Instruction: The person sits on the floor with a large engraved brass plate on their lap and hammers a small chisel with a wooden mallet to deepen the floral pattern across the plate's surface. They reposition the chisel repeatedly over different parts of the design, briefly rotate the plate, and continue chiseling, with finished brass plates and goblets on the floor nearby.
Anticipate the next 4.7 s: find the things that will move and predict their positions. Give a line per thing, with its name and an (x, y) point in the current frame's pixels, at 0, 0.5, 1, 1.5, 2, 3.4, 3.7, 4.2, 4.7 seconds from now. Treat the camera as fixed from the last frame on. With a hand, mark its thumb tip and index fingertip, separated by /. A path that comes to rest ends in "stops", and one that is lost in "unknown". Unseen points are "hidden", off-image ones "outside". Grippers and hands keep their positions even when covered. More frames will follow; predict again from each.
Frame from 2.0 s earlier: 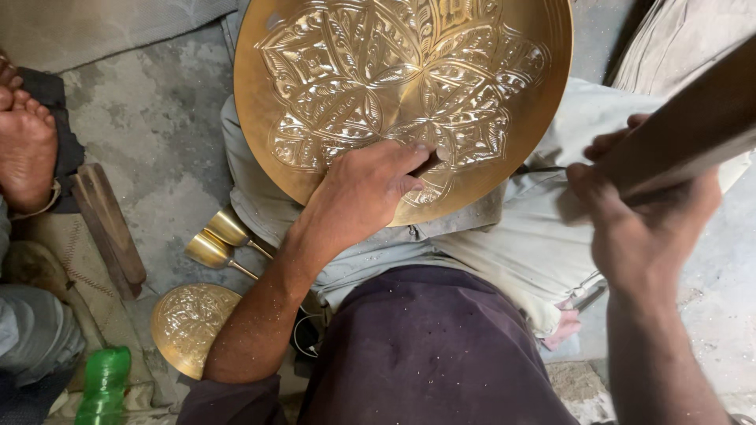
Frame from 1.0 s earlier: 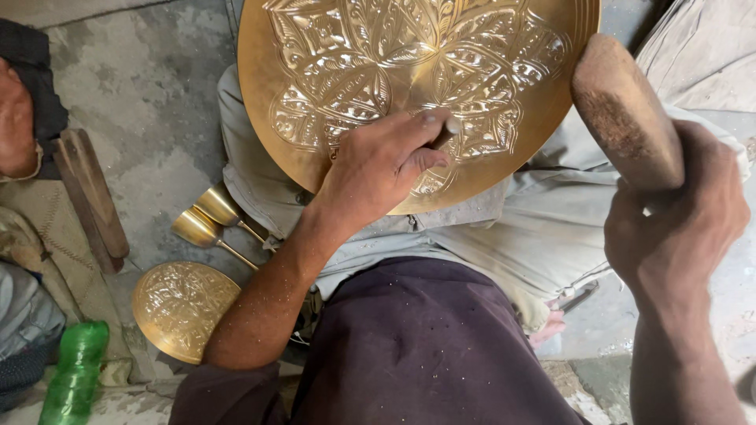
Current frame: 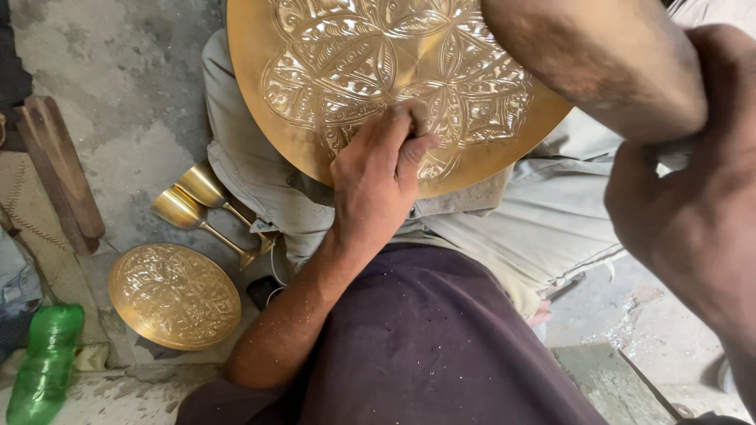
wooden mallet stick: (620, 65) (476, 148) (447, 125) (575, 144) (682, 99) (439, 125) (522, 121) (564, 204) (613, 187)
small metal chisel: (416, 118) (384, 188) (414, 162) (447, 133) (431, 124) hidden (401, 150) (471, 170) (443, 139)
left hand: (437, 137)/(422, 116) (404, 168)/(391, 163) (403, 153)/(385, 159) (438, 135)/(444, 122) (438, 150)/(436, 113) (389, 182)/(386, 178) (417, 165)/(398, 157) (445, 169)/(466, 159) (455, 174)/(446, 136)
right hand: (656, 132)/(635, 85) (571, 140)/(550, 82) (568, 122)/(526, 58) (637, 162)/(640, 123) (614, 148)/(630, 127) (562, 119)/(550, 41) (600, 148)/(583, 98) (588, 234)/(612, 204) (655, 220)/(674, 194)

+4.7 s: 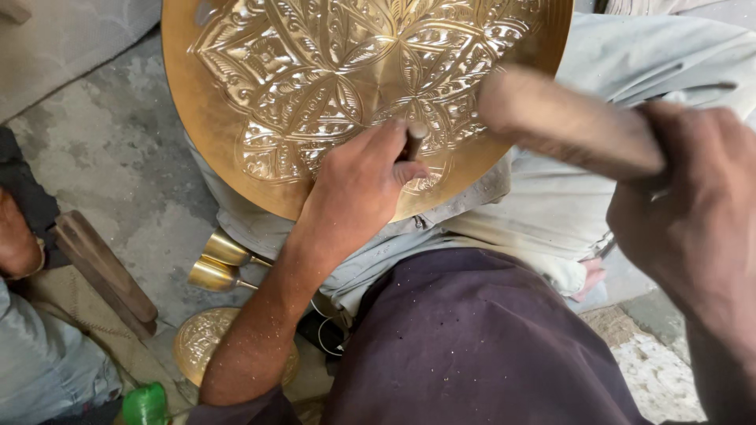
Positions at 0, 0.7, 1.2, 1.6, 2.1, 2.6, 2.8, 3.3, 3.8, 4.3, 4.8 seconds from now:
large engraved brass plate: (369, 59) (369, 59) (369, 59) (369, 59) (369, 59) (369, 59) (369, 59) (369, 59) (369, 59) (417, 4) outside
wooden mallet stick: (591, 130) (676, 106) (722, 65) (665, 78) (656, 126) (646, 193) (594, 185) (624, 96) (745, 135) (744, 173) (695, 147)
small metal chisel: (413, 139) (416, 114) (442, 129) (440, 133) (465, 142) (496, 158) (498, 158) (417, 129) (291, 245) (302, 181) (253, 167)
left hand: (434, 167)/(415, 135) (448, 146)/(425, 111) (444, 154)/(442, 113) (431, 156)/(436, 126) (427, 156)/(464, 129) (467, 160)/(492, 147) (462, 159)/(492, 147) (447, 146)/(418, 129) (338, 228)/(310, 222) (333, 181)/(312, 176) (289, 159)/(249, 140)
right hand: (642, 149)/(650, 120) (659, 156)/(688, 94) (632, 127)/(670, 74) (646, 128)/(683, 66) (621, 170)/(646, 129) (586, 231)/(631, 193) (602, 213)/(636, 181) (684, 111)/(682, 59) (657, 170)/(702, 142) (668, 164)/(684, 156) (638, 147)/(662, 135)

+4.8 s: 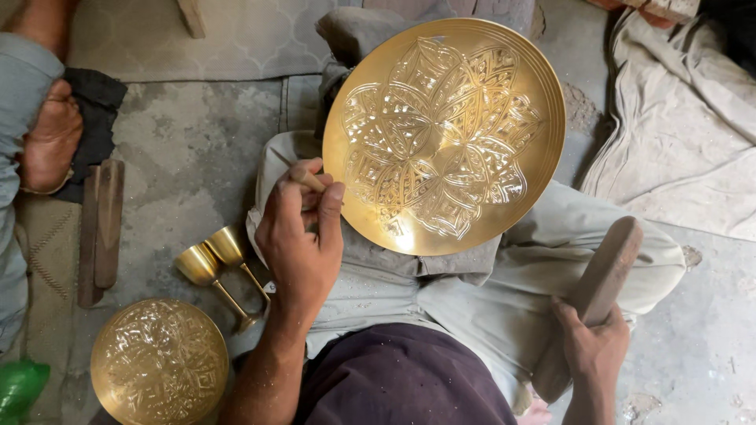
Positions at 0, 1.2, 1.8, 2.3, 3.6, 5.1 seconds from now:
large engraved brass plate: (443, 136) (434, 148) (416, 134) stops
wooden mallet stick: (591, 305) (433, 328) (433, 328) (433, 328) (433, 328) (539, 343)
small metal chisel: (311, 181) hidden outside (395, 37) (271, 49) (275, 232)
white knotted rope: hidden hidden (458, 22) (473, 48) (386, 86) (417, 100)
left hand: (335, 184)/(316, 166) (362, 74)/(353, 49) (429, 4)/outside (399, 66)/(396, 29) (319, 88)/(295, 76) (301, 230)/(283, 227)
right hand: (560, 301)/(579, 301) (652, 212)/(666, 171) (458, 50)/(477, 20) (521, 77)/(550, 78) (479, 110)/(457, 70) (486, 298)/(486, 287)

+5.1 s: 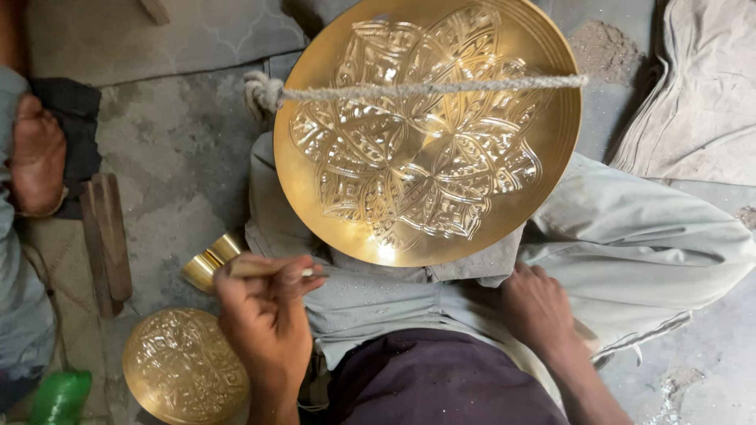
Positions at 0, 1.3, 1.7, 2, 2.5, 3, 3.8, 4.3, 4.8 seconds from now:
wooden mallet stick: (573, 331) (501, 175) (471, 130) (473, 126) (517, 129) (518, 152) (606, 243) (529, 181) (559, 181)
small metal chisel: (266, 269) (372, 232) (370, 210) (374, 210) (383, 210) (397, 208) (369, 204) (368, 210) (397, 213)
left hand: (294, 263)/(274, 260) (391, 221)/(375, 215) (395, 217)/(379, 216) (399, 219)/(382, 220) (403, 224)/(385, 214) (409, 231)/(392, 217) (400, 219)/(389, 210) (394, 222)/(375, 218) (406, 230)/(399, 214)
right hand: (512, 290)/(511, 277) (508, 174)/(491, 137) (532, 169)/(508, 111) (543, 174)/(517, 110) (564, 178)/(545, 122) (577, 191)/(559, 142) (595, 290)/(618, 249) (588, 220)/(604, 158) (588, 226)/(577, 184)

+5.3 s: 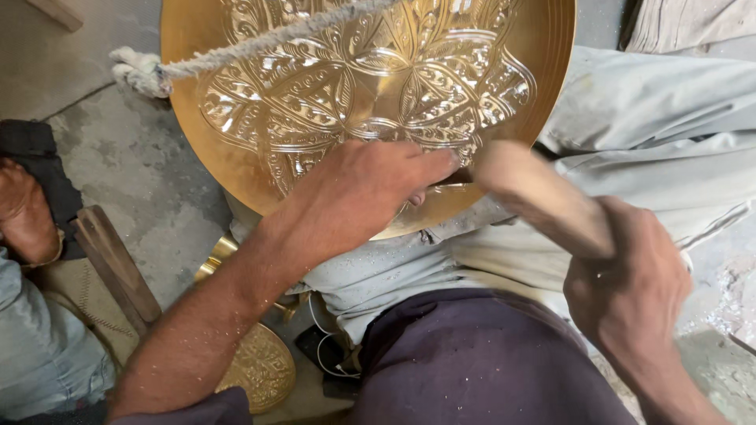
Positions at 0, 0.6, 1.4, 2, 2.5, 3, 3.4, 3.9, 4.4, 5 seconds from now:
wooden mallet stick: (561, 210) (638, 211) (549, 126) (543, 48) (584, 90) (683, 50) (545, 84) (675, 139) (655, 211) (624, 163)
small metal chisel: (455, 176) (438, 151) (407, 145) (357, 165) (340, 165) (374, 156) (392, 154) (456, 168) (458, 155) (462, 156)
left hand: (416, 175)/(438, 173) (421, 163)/(438, 140) (403, 165)/(402, 133) (382, 170)/(359, 168) (382, 171)/(357, 157) (399, 173)/(374, 154) (410, 177)/(387, 151) (411, 170)/(454, 150) (435, 161)/(466, 142) (416, 167)/(448, 143)
right hand: (581, 247)/(605, 211) (582, 253)/(628, 222) (602, 154)/(606, 115) (604, 111)/(560, 57) (657, 123)/(616, 56) (605, 110)/(593, 44) (649, 99)/(602, 30) (615, 223)/(648, 157) (596, 259)/(650, 222) (612, 199)/(646, 142)

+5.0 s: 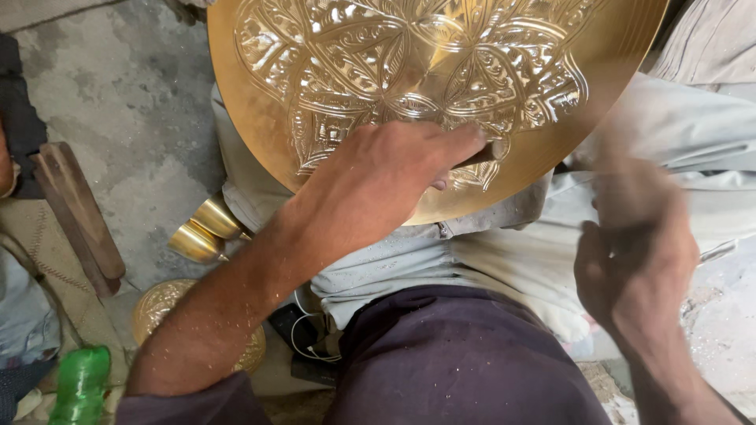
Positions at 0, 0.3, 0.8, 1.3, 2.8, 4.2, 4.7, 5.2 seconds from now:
wooden mallet stick: (626, 183) (590, 118) (639, 87) (599, 169) (492, 140) (678, 82) (693, 187) (686, 231)
small metal chisel: (482, 153) (424, 141) (423, 142) (474, 151) (385, 208) (447, 137) (493, 171) (506, 161)
left hand: (435, 157)/(470, 139) (430, 165)/(423, 135) (438, 173)/(417, 142) (442, 156)/(465, 140) (408, 182)/(392, 187) (438, 152)/(446, 128) (465, 166)/(489, 150) (468, 160)/(510, 139)
right hand: (608, 215)/(650, 166) (660, 162)/(667, 100) (665, 166)/(680, 106) (648, 211)/(659, 160) (583, 133)/(516, 50) (701, 139)/(677, 87) (625, 238)/(680, 207) (632, 236)/(682, 201)

